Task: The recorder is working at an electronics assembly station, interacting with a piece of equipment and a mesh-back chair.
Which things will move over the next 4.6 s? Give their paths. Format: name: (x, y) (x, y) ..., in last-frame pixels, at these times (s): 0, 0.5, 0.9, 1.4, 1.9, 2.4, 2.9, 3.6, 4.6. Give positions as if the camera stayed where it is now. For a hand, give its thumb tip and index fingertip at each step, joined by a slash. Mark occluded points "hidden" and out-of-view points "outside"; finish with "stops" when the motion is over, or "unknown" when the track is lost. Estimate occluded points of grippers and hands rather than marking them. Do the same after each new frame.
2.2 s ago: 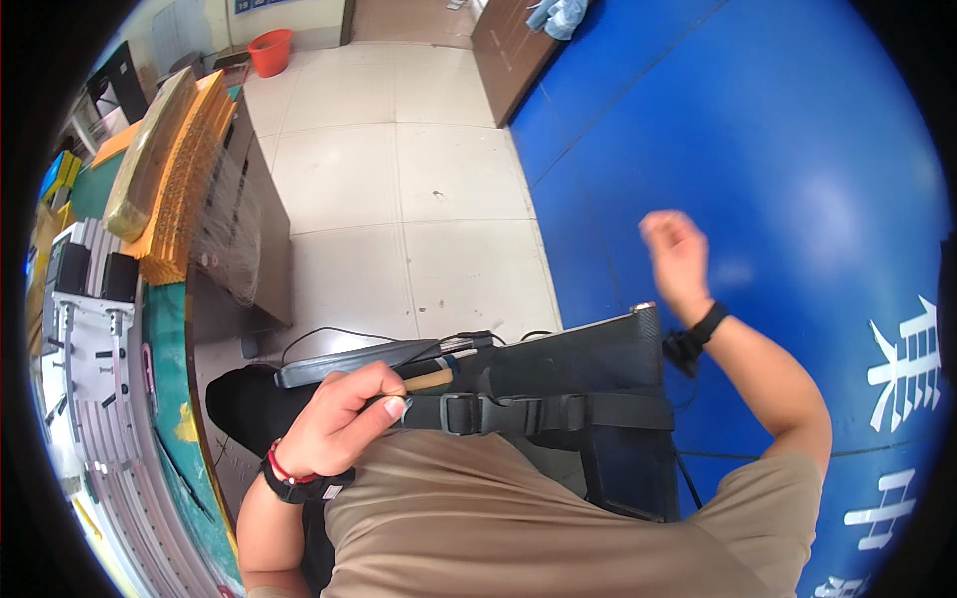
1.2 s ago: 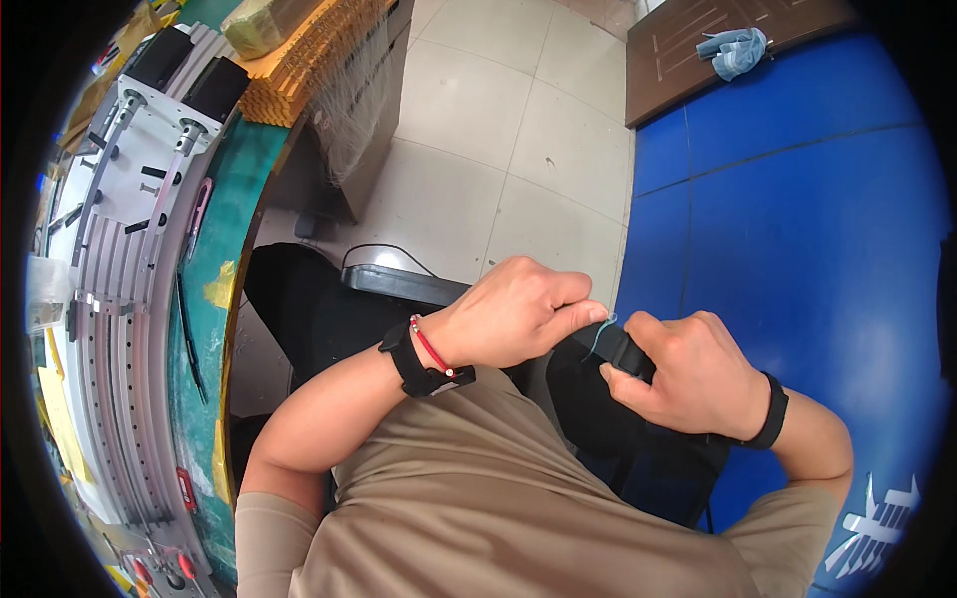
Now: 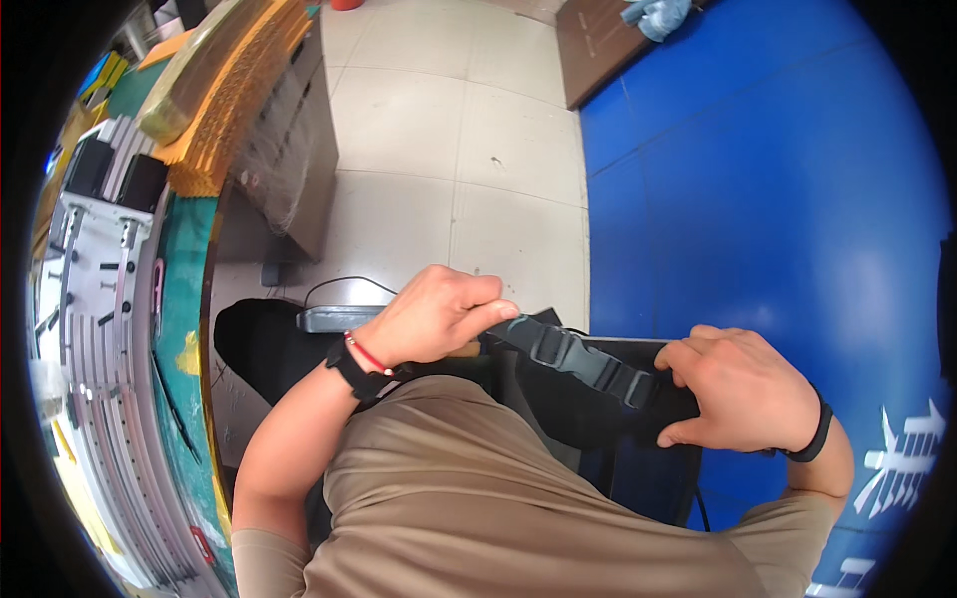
black strap with buckle: (576, 359) (674, 365) (710, 414) (735, 386) (710, 406) (691, 380) (689, 382) (702, 374) (706, 333)
left hand: (516, 315)/(474, 315) (633, 436)/(673, 367) (694, 424)/(718, 398) (716, 395)/(726, 371) (692, 440)/(714, 383) (707, 443)/(718, 369) (692, 426)/(717, 356) (687, 404)/(708, 354) (675, 356)/(684, 317)
right hand: (665, 427)/(678, 372) (701, 400)/(698, 395) (719, 445)/(727, 407) (756, 367)/(762, 393) (740, 385)/(746, 412) (699, 384)/(699, 384) (699, 381)/(694, 375) (729, 370)/(713, 372) (729, 339)/(723, 341)

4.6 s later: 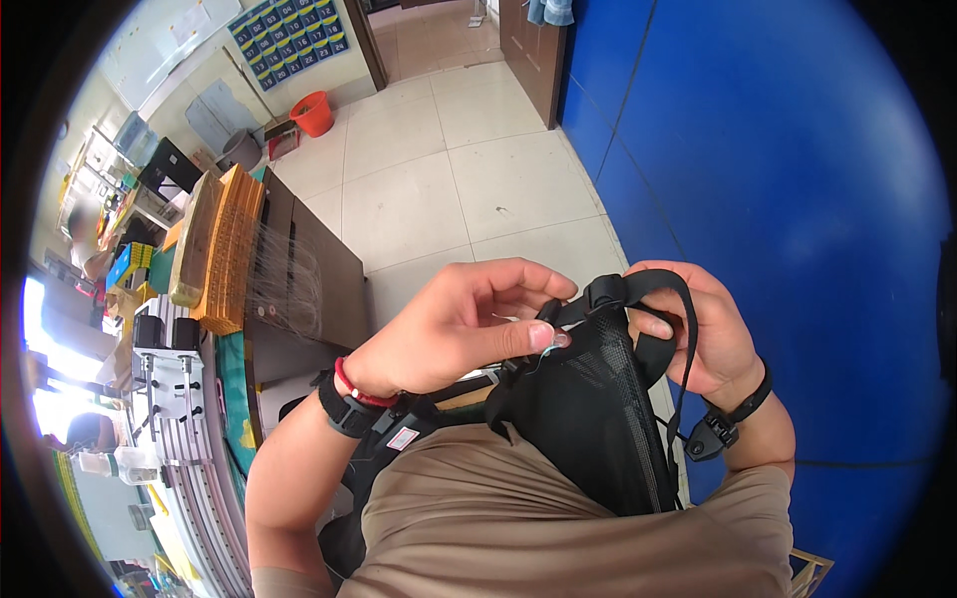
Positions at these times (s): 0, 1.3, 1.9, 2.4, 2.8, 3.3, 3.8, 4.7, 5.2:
black strap with buckle: (595, 298) (547, 360) (532, 363) (549, 372) (576, 379) (588, 381) (560, 378) (599, 463) (625, 532)
left hand: (546, 341)/(566, 292) (541, 414)/(534, 338) (534, 415)/(531, 344) (547, 419)/(553, 342) (580, 420)/(584, 349) (592, 418)/(597, 350) (528, 396)/(534, 360) (548, 441)/(547, 430) (589, 520)/(592, 509)
right hand: (646, 289)/(629, 297) (617, 349)/(620, 353) (618, 383)/(608, 352) (606, 401)/(614, 350) (618, 399)/(632, 365) (632, 370)/(643, 367) (639, 366)/(607, 351) (689, 517)/(706, 479) (675, 547)/(697, 527)

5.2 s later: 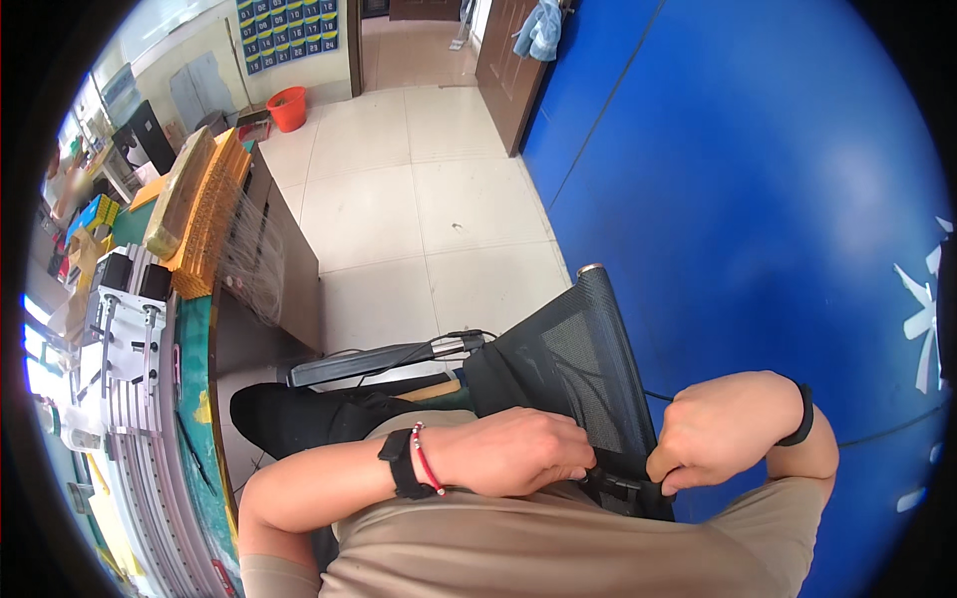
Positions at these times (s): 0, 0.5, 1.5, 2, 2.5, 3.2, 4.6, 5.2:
black strap with buckle: (616, 486) (628, 504) (626, 504) (616, 483) (611, 480) hidden hidden hidden
left hand: (581, 477)/(580, 470) (590, 490)/(601, 483) (578, 506)/(612, 493) (542, 472)/(586, 450) (537, 479)/(576, 452) (319, 405)/(343, 356) (266, 489)/(238, 480) (245, 501)/(233, 486)
right hand: (667, 493)/(682, 474) (668, 437)/(683, 425) (607, 365)/(594, 361) (652, 380)/(660, 380) (587, 297)/(581, 316) (541, 283)/(543, 292) (226, 571)/(220, 577) (173, 506)/(178, 503)

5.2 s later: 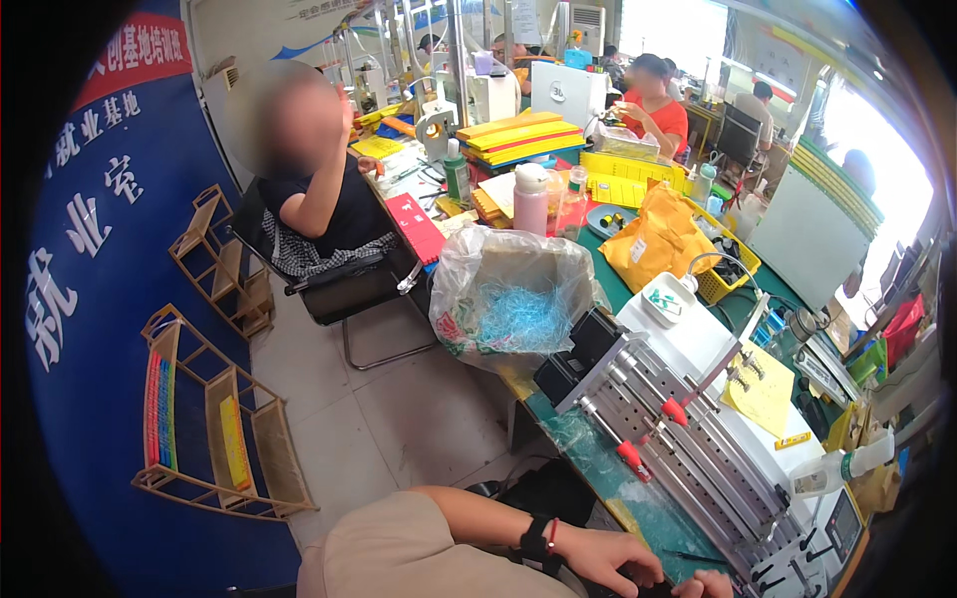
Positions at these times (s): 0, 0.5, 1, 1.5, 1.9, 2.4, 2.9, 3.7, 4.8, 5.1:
thin pale blue string: hidden hidden hidden hidden hidden hidden hidden (653, 589) (693, 597) outside
left hand: (631, 595)/(648, 585) (592, 563)/(598, 569) outside outside outside outside outside (646, 587)/(652, 585) (692, 595)/(689, 591) (695, 578)/(697, 587)
right hand: (695, 579)/(692, 575) outside outside unknown

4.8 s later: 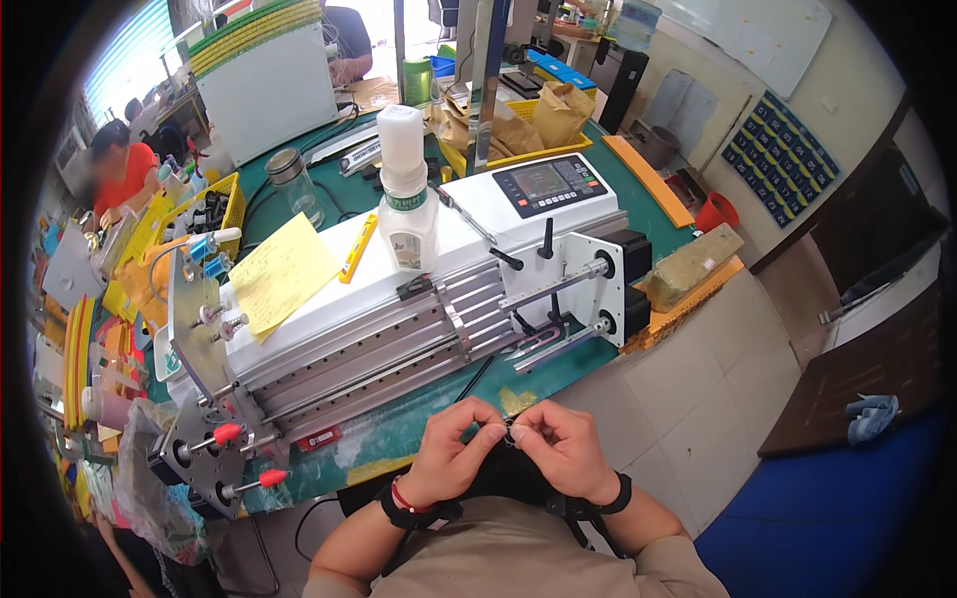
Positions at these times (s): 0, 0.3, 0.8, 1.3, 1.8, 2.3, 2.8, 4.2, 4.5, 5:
thin pale blue string: (507, 426) (553, 397) (565, 331) (557, 410) (491, 403) (381, 488) (295, 480) (327, 465) hidden hidden
left hand: (500, 431)/(496, 429) (480, 419)/(494, 420) (500, 422)/(478, 431) (490, 440)/(509, 455) (336, 523)/(339, 528) (303, 477)/(281, 471) (285, 510)/(274, 500) (324, 476)/(315, 478) (282, 490)/(281, 495) (275, 486)/(271, 482)
right hand: (516, 430)/(518, 429) (559, 383)/(560, 388) (577, 327)/(579, 338) (592, 404)/(582, 409) (518, 374)/(515, 384) (431, 467)/(432, 453) (328, 483)/(310, 470) (335, 433)/(340, 423) (408, 470)/(403, 457) (688, 329)/(694, 327)

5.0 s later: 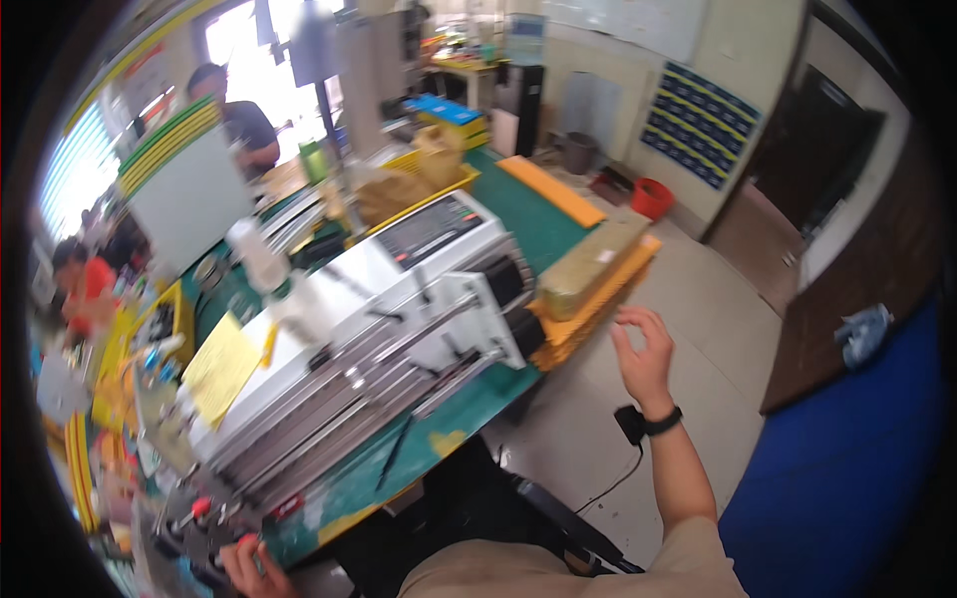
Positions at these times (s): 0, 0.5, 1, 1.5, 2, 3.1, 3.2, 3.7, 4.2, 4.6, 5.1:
thin pale blue string: hidden hidden hidden hidden (414, 519) (450, 307) (457, 320) (406, 420) (360, 470) (377, 449) (377, 446)
left hand: (259, 546)/(255, 542) (336, 546)/(327, 549) (397, 531)/(388, 530) (448, 528)/(442, 515) (425, 533)/(407, 518) (410, 406)/(419, 383) (422, 383)/(440, 360) (306, 481)/(320, 499) (295, 536)/(300, 535) (287, 540)/(290, 542) (290, 539)/(290, 537)
right hand: (616, 331)/(622, 327) (645, 285)/(650, 281) (641, 285)/(645, 283) (764, 372)/(764, 364) (429, 523)/(428, 513) (465, 295)/(477, 306) (466, 305)/(476, 320) (457, 358)/(455, 371) (441, 355)/(443, 371) (422, 356)/(427, 369) (429, 357)/(435, 367)

